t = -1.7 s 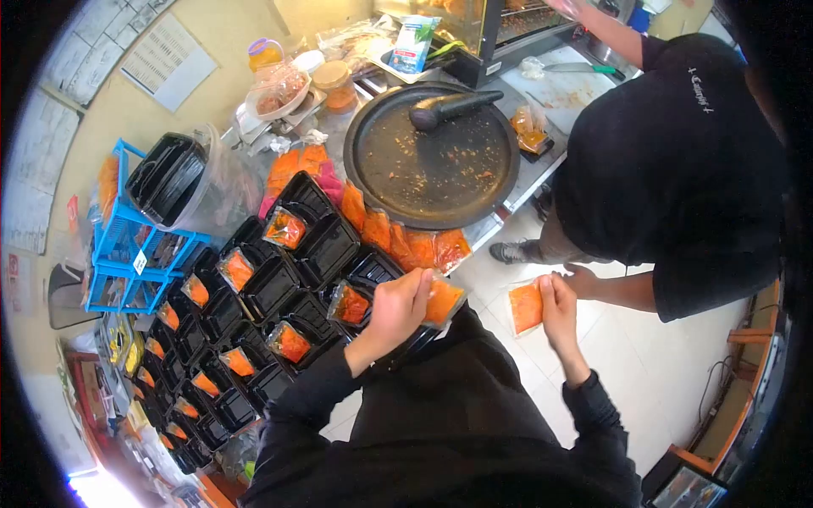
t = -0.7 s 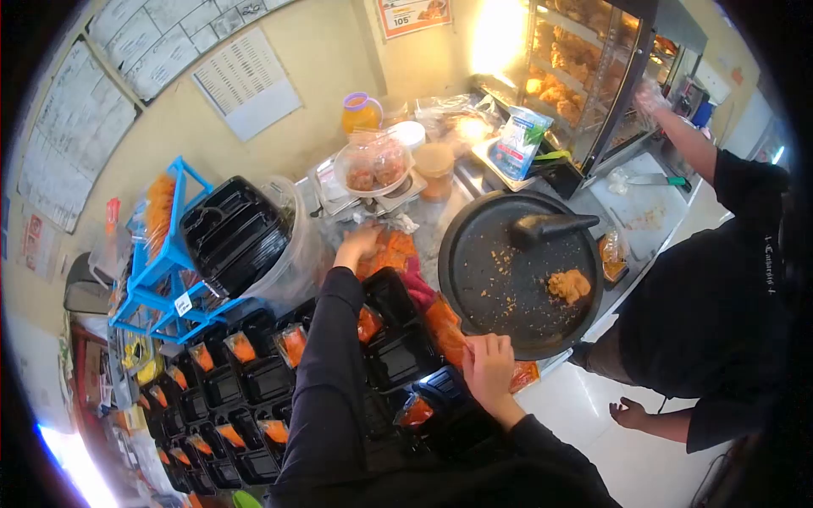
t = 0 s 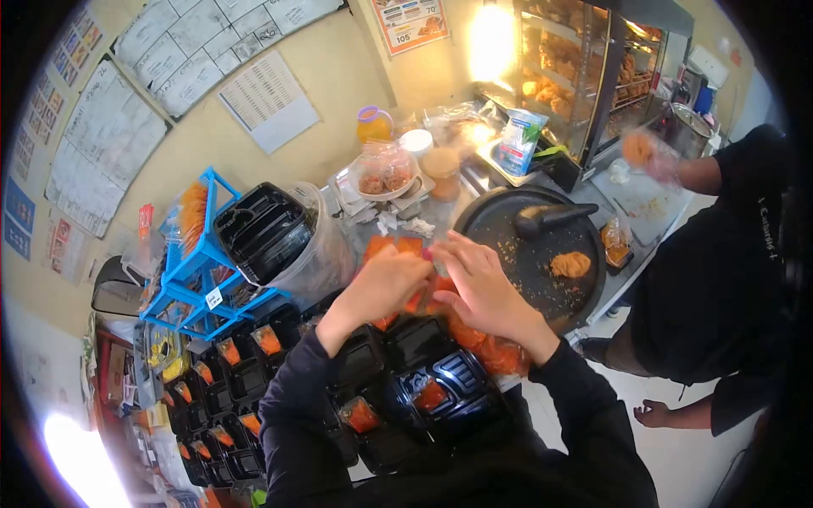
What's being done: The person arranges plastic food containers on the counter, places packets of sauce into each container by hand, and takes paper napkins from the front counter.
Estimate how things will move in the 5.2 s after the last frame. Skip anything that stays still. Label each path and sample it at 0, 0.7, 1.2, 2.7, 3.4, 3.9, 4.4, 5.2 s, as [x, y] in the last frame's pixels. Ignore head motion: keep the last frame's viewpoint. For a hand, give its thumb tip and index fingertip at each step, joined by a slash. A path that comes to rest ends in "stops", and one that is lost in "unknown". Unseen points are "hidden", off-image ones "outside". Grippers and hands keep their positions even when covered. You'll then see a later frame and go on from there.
pair of orange sauce packets: [419, 290] [488, 453] [481, 476] [509, 417] [516, 357] [513, 358] [509, 354] hidden
pair of orange sauce packets: hidden hidden hidden [395, 279] [398, 252] [395, 247] [394, 231] [450, 460]
left hand: [424, 286]/[425, 278] [485, 435]/[490, 430] [481, 463]/[476, 456] [495, 407]/[513, 407] [389, 253]/[393, 238] [391, 251]/[385, 236] [382, 235]/[381, 230] [461, 429]/[455, 421]
right hand: [441, 291]/[438, 254] [499, 426]/[495, 438] [490, 456]/[488, 461] [524, 409]/[526, 401] [513, 357]/[525, 351] [514, 355]/[525, 354] [497, 352]/[517, 349] [470, 437]/[476, 429]

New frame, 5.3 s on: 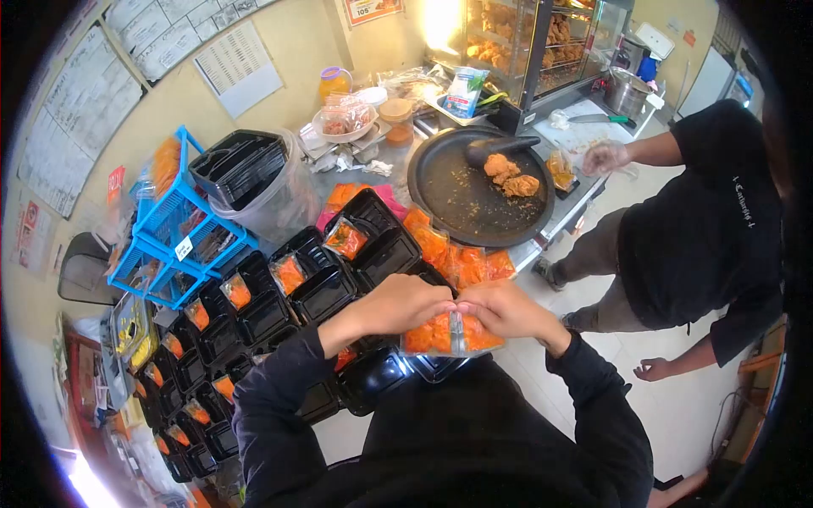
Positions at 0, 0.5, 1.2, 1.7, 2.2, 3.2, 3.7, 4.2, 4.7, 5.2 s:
pair of orange sauce packets: [452, 333] [468, 370] [459, 401] [459, 361] [462, 280] [500, 232] [483, 250] hidden hidden hidden
pair of orange sauce packets: hidden hidden hidden hidden [349, 183] [348, 186] [386, 174] [441, 300] [462, 366] [419, 350]
left hand: [450, 310]/[439, 307] [464, 348]/[455, 346] [457, 388]/[445, 388] [431, 348]/[431, 346] [443, 268]/[444, 272] [346, 186]/[345, 176] [377, 160]/[372, 156] [454, 277]/[444, 272] [461, 350]/[449, 349] [415, 327]/[410, 327]
right hand: [460, 310]/[464, 310] [474, 347]/[476, 354] [463, 386]/[470, 391] [484, 335]/[481, 345] [490, 274]/[477, 268] [505, 251]/[508, 239] [460, 259]/[470, 252] [461, 287]/[457, 272] [462, 331]/[468, 343] [496, 277]/[493, 295]

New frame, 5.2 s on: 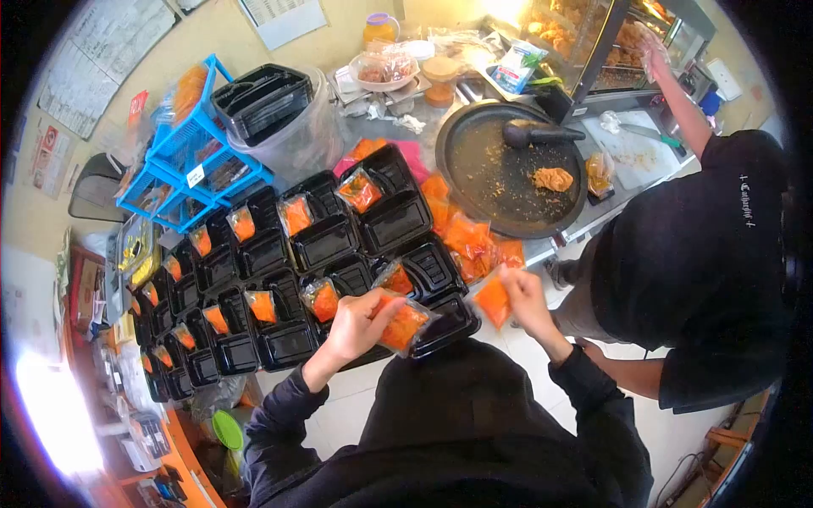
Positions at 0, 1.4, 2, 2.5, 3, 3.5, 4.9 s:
pair of orange sauce packets: [404, 324] [443, 150] [412, 141] stops
pair of orange sauce packets: [368, 149] [380, 108] [404, 183] [427, 302] [435, 367] [446, 370] [420, 346]
left hand: [402, 304]/[398, 302] [371, 100]/[369, 95] [418, 149]/[418, 127] [445, 291]/[420, 267] [430, 345]/[418, 340] [424, 354]/[417, 353] [384, 337]/[381, 337]
right hand: [501, 271]/[493, 288] [445, 143]/[450, 127] [417, 158]/[405, 148] [444, 272]/[451, 271] [438, 340]/[444, 353] [429, 340]/[429, 357] [435, 317]/[430, 326]

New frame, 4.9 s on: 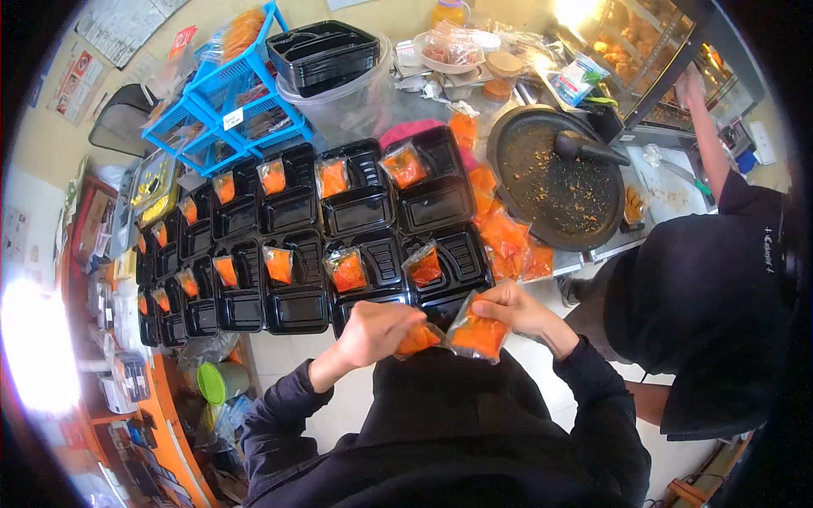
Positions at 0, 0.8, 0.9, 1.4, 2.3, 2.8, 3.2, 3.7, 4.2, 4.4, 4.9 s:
pair of orange sauce packets: [451, 335] [475, 186] [480, 138] hidden hidden hidden hidden hidden hidden hidden hidden
left hand: [421, 319]/[416, 319] [446, 168]/[464, 176] [422, 147]/[441, 142] [295, 202]/[334, 187] [198, 505]/[195, 487] [181, 501]/[182, 491] [150, 496]/[151, 489] [148, 486]/[152, 484] [151, 486]/[151, 482] [146, 492]/[147, 483] [126, 481]/[129, 482]
right hand: [473, 308]/[464, 316] [491, 171]/[482, 172] [500, 130]/[497, 130] [451, 108]/[457, 92] [151, 486]/[146, 482] [115, 490]/[111, 489] [102, 488]/[100, 489] [101, 489]/[101, 490] unknown

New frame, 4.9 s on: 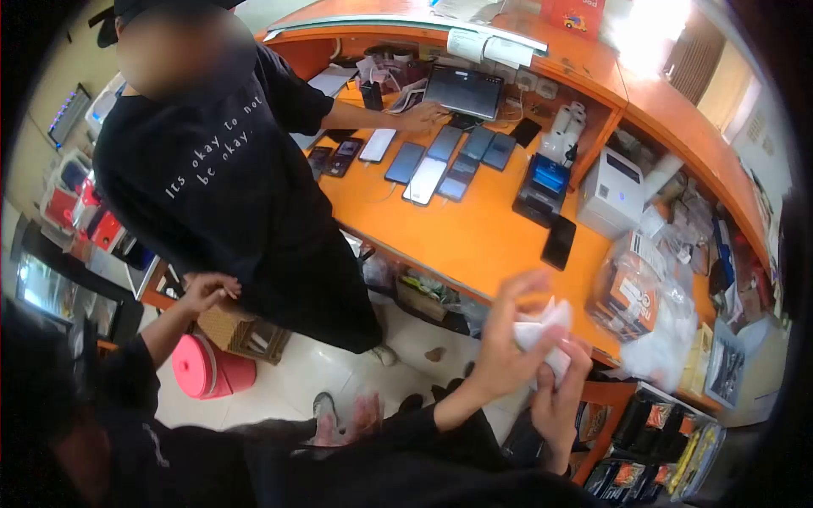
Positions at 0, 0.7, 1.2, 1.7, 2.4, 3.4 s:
white paper napkins: [544, 337] [677, 424] [654, 443] outside outside hidden
left hand: [556, 327]/[539, 279] [640, 408]/[630, 396] [629, 427]/[623, 420] [524, 507]/[511, 489] unknown
right hand: [541, 374]/[559, 349] [655, 404]/[634, 388] [607, 430]/[614, 407] [569, 443]/[564, 420] [588, 457]/[583, 450] outside

